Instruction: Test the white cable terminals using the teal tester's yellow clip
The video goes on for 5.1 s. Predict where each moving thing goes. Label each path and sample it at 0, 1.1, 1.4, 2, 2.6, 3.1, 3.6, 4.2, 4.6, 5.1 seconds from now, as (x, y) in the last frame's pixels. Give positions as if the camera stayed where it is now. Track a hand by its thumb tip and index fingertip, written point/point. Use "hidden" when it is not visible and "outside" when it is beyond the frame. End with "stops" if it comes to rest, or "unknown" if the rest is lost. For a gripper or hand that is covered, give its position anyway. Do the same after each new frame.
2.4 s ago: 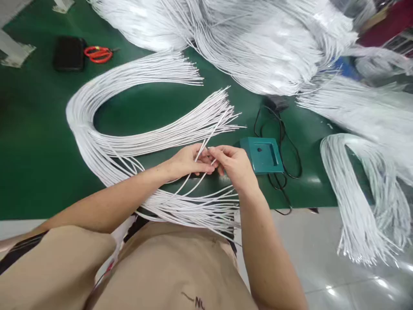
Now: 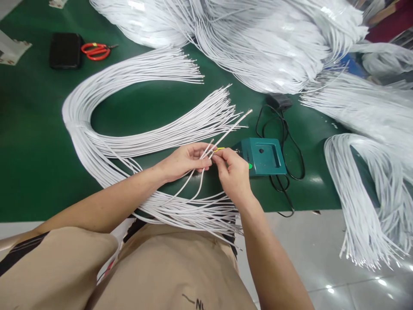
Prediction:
single white cable: (200, 184) (199, 184) (198, 184) (206, 187) (215, 190) stops
single white cable: (185, 183) (182, 183) (181, 182) (189, 183) (198, 183) (201, 182) stops
single white cable: hidden hidden (171, 178) (176, 180) (183, 181) (184, 180) (184, 181) (183, 181) (186, 180) (180, 180)
left hand: (213, 164)/(217, 150) (210, 159)/(209, 149) (209, 157)/(207, 143) (212, 160)/(214, 156) (210, 152)/(201, 144) (211, 159)/(202, 149) (213, 158)/(199, 151) (212, 157)/(216, 138) (210, 157)/(213, 146) (209, 157)/(208, 145)
right hand: (215, 155)/(210, 161) (240, 145)/(238, 136) (238, 147)/(239, 135) (213, 159)/(210, 163) (211, 151)/(210, 156) (214, 143)/(211, 145) (212, 133)/(209, 148) (216, 143)/(210, 146) (217, 150)/(210, 157) (229, 153)/(225, 153)

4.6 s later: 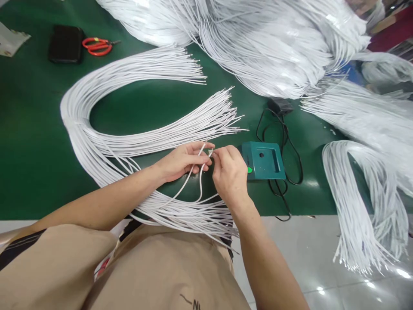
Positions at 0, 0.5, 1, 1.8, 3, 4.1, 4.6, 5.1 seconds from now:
single white cable: (201, 184) (203, 184) (202, 184) (202, 207) hidden hidden hidden hidden
single white cable: (185, 183) (180, 182) (180, 183) (184, 183) (192, 186) stops
right hand: (218, 153)/(211, 160) (229, 156)/(225, 156) (232, 152)/(230, 146) (198, 195)/(200, 201) (216, 145)/(215, 160) (217, 151)/(212, 155) (219, 155)/(215, 155) (222, 154)/(222, 160)

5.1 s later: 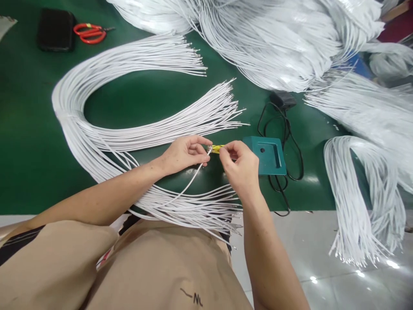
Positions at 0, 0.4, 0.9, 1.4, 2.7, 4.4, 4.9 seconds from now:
long bundle of white cables: (77, 130) (77, 130) (77, 130) (77, 130) (77, 130) hidden (106, 111)
left hand: (210, 159)/(210, 146) (211, 159)/(212, 147) (208, 155)/(208, 142) (205, 158)/(207, 145) (206, 205)/(213, 172) unknown
right hand: (222, 149)/(221, 155) (216, 150)/(212, 156) (226, 153)/(222, 147) (224, 151)/(221, 146) (288, 177)/(270, 180) (275, 181)/(264, 184) (272, 179)/(262, 185)

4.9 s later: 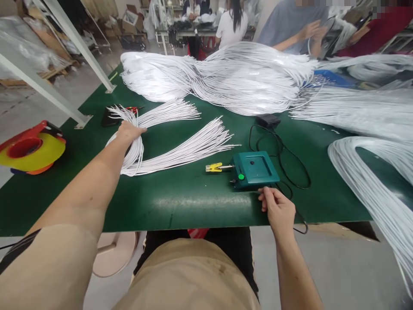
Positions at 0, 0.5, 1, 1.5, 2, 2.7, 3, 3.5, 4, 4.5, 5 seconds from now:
long bundle of white cables: (132, 155) (127, 163) (128, 164) (127, 164) (130, 163) (120, 162) (127, 168) (127, 168) (124, 169) stops
single white cable: hidden hidden hidden hidden hidden hidden hidden (190, 196) (186, 202) (184, 205) (182, 207)
left hand: (149, 128)/(134, 125) (189, 164)/(188, 157) (193, 172)/(187, 157) (183, 174)/(186, 160) (183, 170)/(188, 166) (183, 163)/(188, 159) (219, 173)/(222, 173) (205, 164)/(204, 164) (205, 175)/(201, 175) (204, 172)/(200, 171) (205, 173)/(198, 171)
right hand: (264, 187)/(260, 194) (264, 187)/(258, 195) (266, 189)/(258, 194) (265, 190)/(257, 194) (266, 190)/(259, 194) (264, 187)/(260, 193) (232, 174)/(227, 176) (205, 162)/(208, 166) (204, 160)/(206, 163) (206, 159)/(205, 164) (208, 160)/(205, 166)

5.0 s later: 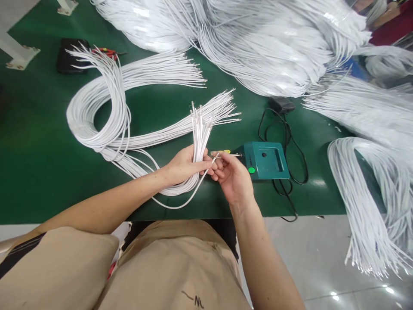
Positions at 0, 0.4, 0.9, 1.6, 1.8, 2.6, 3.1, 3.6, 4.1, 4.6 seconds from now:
single white cable: (185, 204) (185, 206) (186, 206) (184, 210) (183, 210) (183, 204) (182, 202) (182, 203) (185, 208) (195, 213)
left hand: (216, 165)/(205, 160) (215, 168)/(207, 162) (216, 170)/(220, 152) (213, 169)/(217, 156) (215, 170)/(217, 156) (209, 161)/(211, 150) (208, 160)/(209, 150) (208, 161)/(209, 151) (210, 164)/(211, 157) (211, 159)/(208, 156)
right hand: (223, 149)/(215, 155) (223, 150)/(219, 162) (218, 159)/(217, 162) (214, 164)/(213, 167) (229, 152)/(215, 166) (228, 156)/(225, 152) (226, 154)/(222, 153) (244, 149)/(247, 134) (192, 197)/(196, 201) (209, 155)/(213, 162)

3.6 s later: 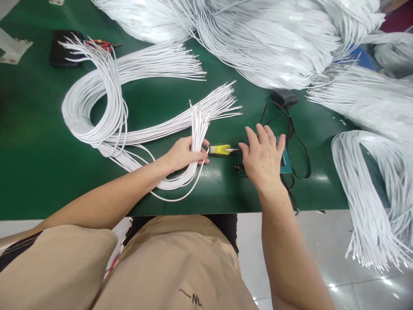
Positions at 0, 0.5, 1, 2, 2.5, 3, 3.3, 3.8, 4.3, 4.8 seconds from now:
single white cable: (182, 198) (185, 206) (194, 211) stops
left hand: (208, 156)/(208, 146) (210, 159)/(210, 152) (210, 153)/(208, 150) (212, 162)/(203, 153) (212, 163)/(206, 153) (213, 164)/(217, 145) (213, 164)/(217, 148) (211, 156)/(209, 143) stops
right hand: (245, 143)/(248, 128) (192, 192)/(196, 196) (208, 149)/(212, 156) (217, 143)/(210, 152) (218, 149)/(215, 158) (216, 155)/(216, 159) (215, 153)/(213, 153) (229, 152)/(225, 151) (231, 149)/(227, 152) (246, 144)/(250, 130)

